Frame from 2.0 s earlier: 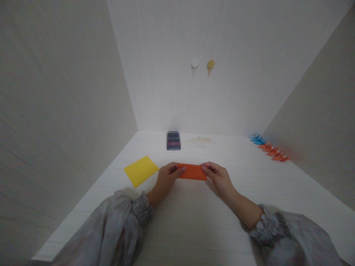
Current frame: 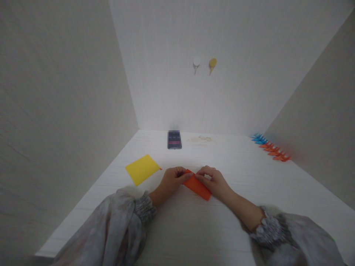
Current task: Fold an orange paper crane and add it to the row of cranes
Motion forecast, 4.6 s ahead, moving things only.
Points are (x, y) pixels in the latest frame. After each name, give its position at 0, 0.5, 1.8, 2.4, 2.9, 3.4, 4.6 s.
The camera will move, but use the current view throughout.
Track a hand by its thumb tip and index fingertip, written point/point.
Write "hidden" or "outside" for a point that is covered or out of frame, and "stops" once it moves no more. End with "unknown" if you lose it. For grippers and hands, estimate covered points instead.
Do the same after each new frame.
orange origami paper: (196, 185) (197, 185) (197, 187) (197, 186) (197, 186) (197, 185) (191, 171)
left hand: (192, 174)/(190, 178) (192, 174)/(191, 178) (193, 175)/(192, 178) (193, 175)/(193, 177) (192, 173)/(193, 177) (191, 172)/(194, 176) (183, 164)/(185, 166)
right hand: (197, 175)/(196, 179) (197, 175)/(197, 180) (198, 176)/(197, 180) (198, 176)/(198, 180) (198, 175)/(197, 180) (197, 175)/(197, 179) (203, 170)/(202, 172)

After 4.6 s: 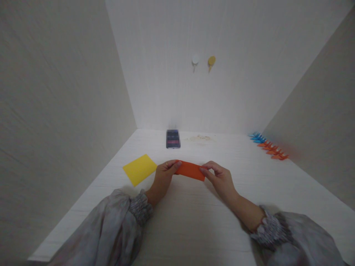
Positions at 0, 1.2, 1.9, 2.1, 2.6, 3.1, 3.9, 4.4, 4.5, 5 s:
orange origami paper: (190, 171) (190, 181) (190, 180) (190, 182) (191, 180) (189, 182) (187, 182) (188, 181) stops
left hand: (182, 163)/(184, 165) (182, 185)/(181, 187) unknown
right hand: (202, 169)/(201, 171) (204, 185)/(202, 189) (205, 187)/(201, 192) (205, 189)/(201, 193) (204, 192)/(195, 186) (201, 191)/(192, 188) (197, 192)/(187, 186) (200, 192)/(189, 183) (201, 190)/(192, 182) (205, 183)/(198, 175)

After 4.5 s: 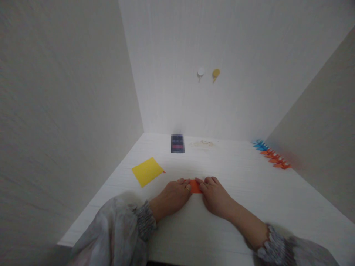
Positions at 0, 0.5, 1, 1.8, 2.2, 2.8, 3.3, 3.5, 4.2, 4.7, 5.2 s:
left hand: (190, 192)/(189, 191) (191, 193)/(190, 191) (189, 191)/(189, 190) (184, 190)/(184, 181) (181, 187)/(181, 182) (192, 187)/(191, 182) (197, 181)/(191, 180) (198, 182)/(195, 179) (198, 181)/(196, 181) stops
right hand: (205, 195)/(196, 187) (208, 188)/(202, 181) (197, 191)/(191, 188) (199, 191)/(194, 189) (200, 191)/(193, 189) (200, 188)/(195, 182) (204, 178)/(204, 182) (205, 179)/(205, 183) (205, 181)/(206, 188) (205, 181)/(205, 188) (201, 184)/(204, 191)

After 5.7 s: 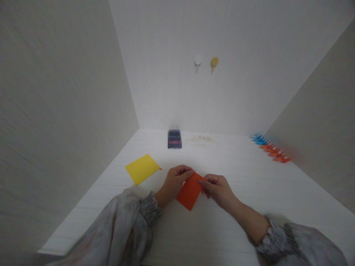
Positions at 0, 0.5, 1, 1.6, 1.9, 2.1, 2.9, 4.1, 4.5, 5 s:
orange origami paper: (191, 191) (194, 188) (198, 183) (200, 177) (201, 177) (202, 178) (201, 183) (202, 190) (204, 182) (205, 180)
left hand: (194, 172)/(194, 173) (196, 174)/(194, 175) (196, 176)/(195, 177) (195, 172)/(195, 174) (195, 176)/(196, 175) (196, 175)/(196, 175) (197, 178)/(201, 182) (202, 184)/(203, 190) (201, 186)/(198, 182) (200, 181)/(198, 182)
right hand: (199, 180)/(202, 188) (203, 177)/(205, 184) (206, 172)/(209, 180) (202, 178)/(197, 176) (204, 178)/(198, 173) (204, 178)/(199, 172) (206, 179)/(201, 177) (200, 178)/(199, 182) (205, 172)/(203, 176) (206, 172)/(204, 174)

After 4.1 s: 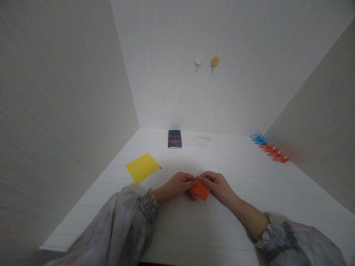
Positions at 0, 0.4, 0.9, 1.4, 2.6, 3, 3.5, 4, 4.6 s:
orange origami paper: (201, 189) (204, 181) (204, 179) (204, 180) (204, 180) (205, 182) (205, 183) (206, 184) (201, 185)
left hand: (201, 183)/(202, 189) (200, 184)/(198, 181) (199, 180)/(197, 181) (199, 180)/(198, 181) (199, 179)/(197, 180) (200, 181)/(198, 182) (200, 182)/(197, 183) (200, 183)/(199, 183) (197, 178)/(196, 181)
right hand: (199, 177)/(198, 181) (205, 171)/(203, 175) (206, 171)/(203, 173) (205, 171)/(204, 174) (206, 173)/(205, 175) (205, 173)/(204, 174) (206, 174)/(204, 177) (206, 174)/(205, 177) (202, 176)/(199, 178)

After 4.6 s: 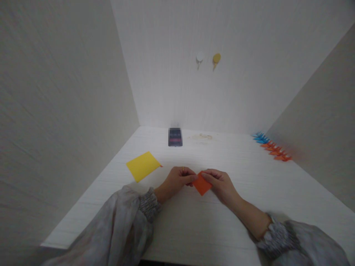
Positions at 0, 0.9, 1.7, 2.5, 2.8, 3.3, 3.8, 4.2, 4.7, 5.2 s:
orange origami paper: (202, 183) (199, 189) (195, 183) (198, 189) (196, 185) (198, 183) (196, 183) (197, 188) (199, 186) (202, 183)
left hand: (198, 177)/(197, 180) (198, 176)/(196, 178) (192, 170)/(191, 174) (198, 179)/(197, 180) (196, 175)/(194, 177) (196, 174)/(194, 175) (195, 173)/(193, 175) (196, 178)/(195, 180) (197, 175)/(196, 179) (197, 176)/(200, 171)
right hand: (203, 175)/(200, 177) (200, 179)/(199, 184) (201, 175)/(206, 185) (200, 179)/(201, 185) (202, 178)/(204, 184) (206, 177)/(207, 181) (201, 175)/(200, 176) (199, 178)/(199, 183) (202, 176)/(201, 181) (205, 173)/(202, 178)

